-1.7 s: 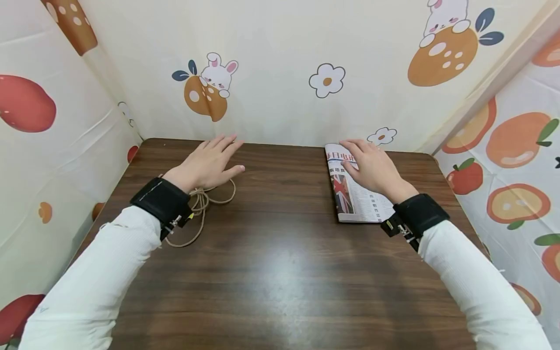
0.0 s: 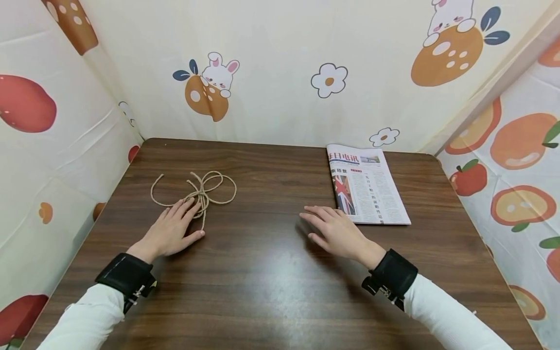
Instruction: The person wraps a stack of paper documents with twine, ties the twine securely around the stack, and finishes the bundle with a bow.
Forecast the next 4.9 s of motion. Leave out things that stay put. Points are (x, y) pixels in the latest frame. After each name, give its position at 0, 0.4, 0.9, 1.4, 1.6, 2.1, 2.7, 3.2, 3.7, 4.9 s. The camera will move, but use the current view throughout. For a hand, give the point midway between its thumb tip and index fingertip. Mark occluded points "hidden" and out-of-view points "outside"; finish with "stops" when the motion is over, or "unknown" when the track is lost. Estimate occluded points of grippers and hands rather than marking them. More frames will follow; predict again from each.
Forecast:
tan twine: (200, 197) (209, 198) (235, 205) (257, 210) (269, 215) (292, 222) (301, 227) stops
left hand: (200, 219) (208, 224) (233, 234) (253, 241) (262, 246) (285, 256) (279, 245) (264, 248) (269, 261) (253, 243)
right hand: (305, 226) (305, 229) (299, 236) (290, 241) (287, 244) (292, 246) (310, 245) (312, 243) (308, 252) (315, 243)

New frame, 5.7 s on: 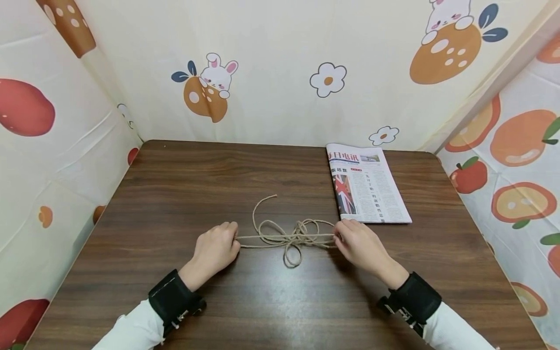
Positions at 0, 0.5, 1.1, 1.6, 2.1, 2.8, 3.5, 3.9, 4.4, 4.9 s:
tan twine: (290, 238) (280, 236) (268, 238) (270, 231) (275, 231) (281, 238) (283, 238) (283, 238) (286, 238) (287, 240)
left hand: (230, 243) (210, 237) (191, 236) (171, 236) (160, 233) (161, 246) (208, 234) (248, 229) (266, 237) (264, 241)
right hand: (337, 237) (360, 229) (382, 224) (406, 222) (422, 219) (436, 238) (380, 225) (332, 221) (311, 230) (316, 234)

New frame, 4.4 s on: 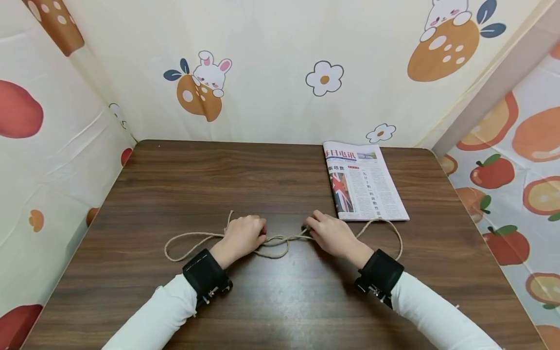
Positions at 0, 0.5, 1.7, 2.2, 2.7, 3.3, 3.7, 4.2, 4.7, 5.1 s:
tan twine: (283, 239) (284, 241) (287, 244) (293, 254) (294, 245) (291, 237) (292, 237) (290, 246) (285, 247) (283, 243)
left hand: (263, 238) (260, 243) (261, 242) (254, 255) (240, 233) (235, 231) (238, 233) (227, 230) (184, 224) (155, 224)
right hand: (308, 231) (313, 234) (328, 230) (355, 224) (394, 226) (397, 227) (348, 249) (341, 262) (365, 255) (373, 251)

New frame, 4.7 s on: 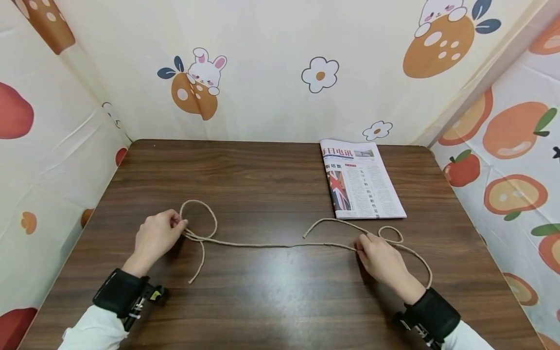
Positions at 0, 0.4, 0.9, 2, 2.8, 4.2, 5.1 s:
tan twine: (283, 246) (281, 242) (280, 246) (287, 247) (295, 245) (295, 246) (289, 229)
left hand: (180, 224) (151, 225) (140, 223) (215, 244) (213, 247) (219, 249) (205, 229)
right hand: (363, 253) (371, 249) (370, 247) (383, 243) (448, 208) (373, 260) (365, 231)

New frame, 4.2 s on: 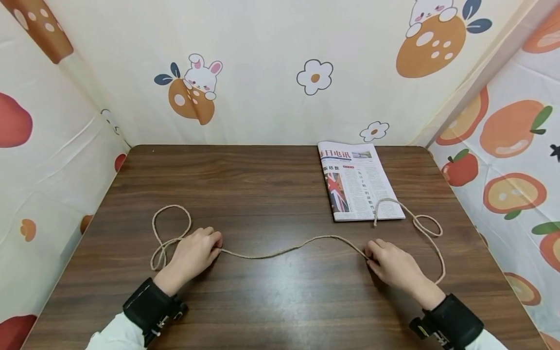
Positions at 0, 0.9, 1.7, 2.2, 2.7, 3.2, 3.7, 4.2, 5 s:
tan twine: (293, 248) (286, 231) (286, 228) (287, 227) (287, 227) (286, 227) (286, 230) (289, 226) (292, 224)
left hand: (216, 252) (202, 232) (206, 234) (212, 236) (213, 237) (211, 238) (209, 235) (206, 229) (226, 224)
right hand: (372, 261) (364, 232) (368, 223) (395, 219) (412, 220) (383, 253) (389, 241) (398, 231) (401, 218)

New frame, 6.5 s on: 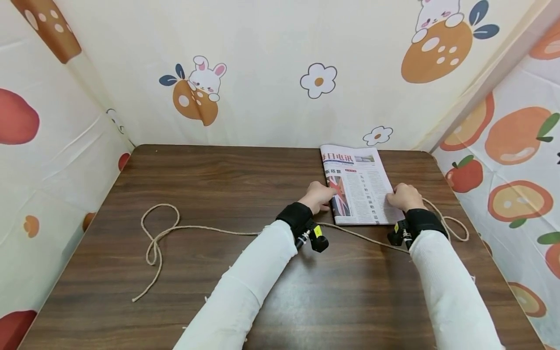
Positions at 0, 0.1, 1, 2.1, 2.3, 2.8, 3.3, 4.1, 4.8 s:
stack of folded newspapers: (360, 185) (361, 185) (361, 186) (357, 184) (352, 184) (328, 192) (304, 212) (289, 234) (289, 236)
left hand: (335, 193) (337, 192) (335, 194) (327, 188) (320, 186) (292, 198) (266, 225) (252, 252) (250, 254)
right hand: (394, 198) (395, 200) (394, 201) (388, 189) (382, 188) (362, 198) (342, 223) (324, 246) (325, 250)

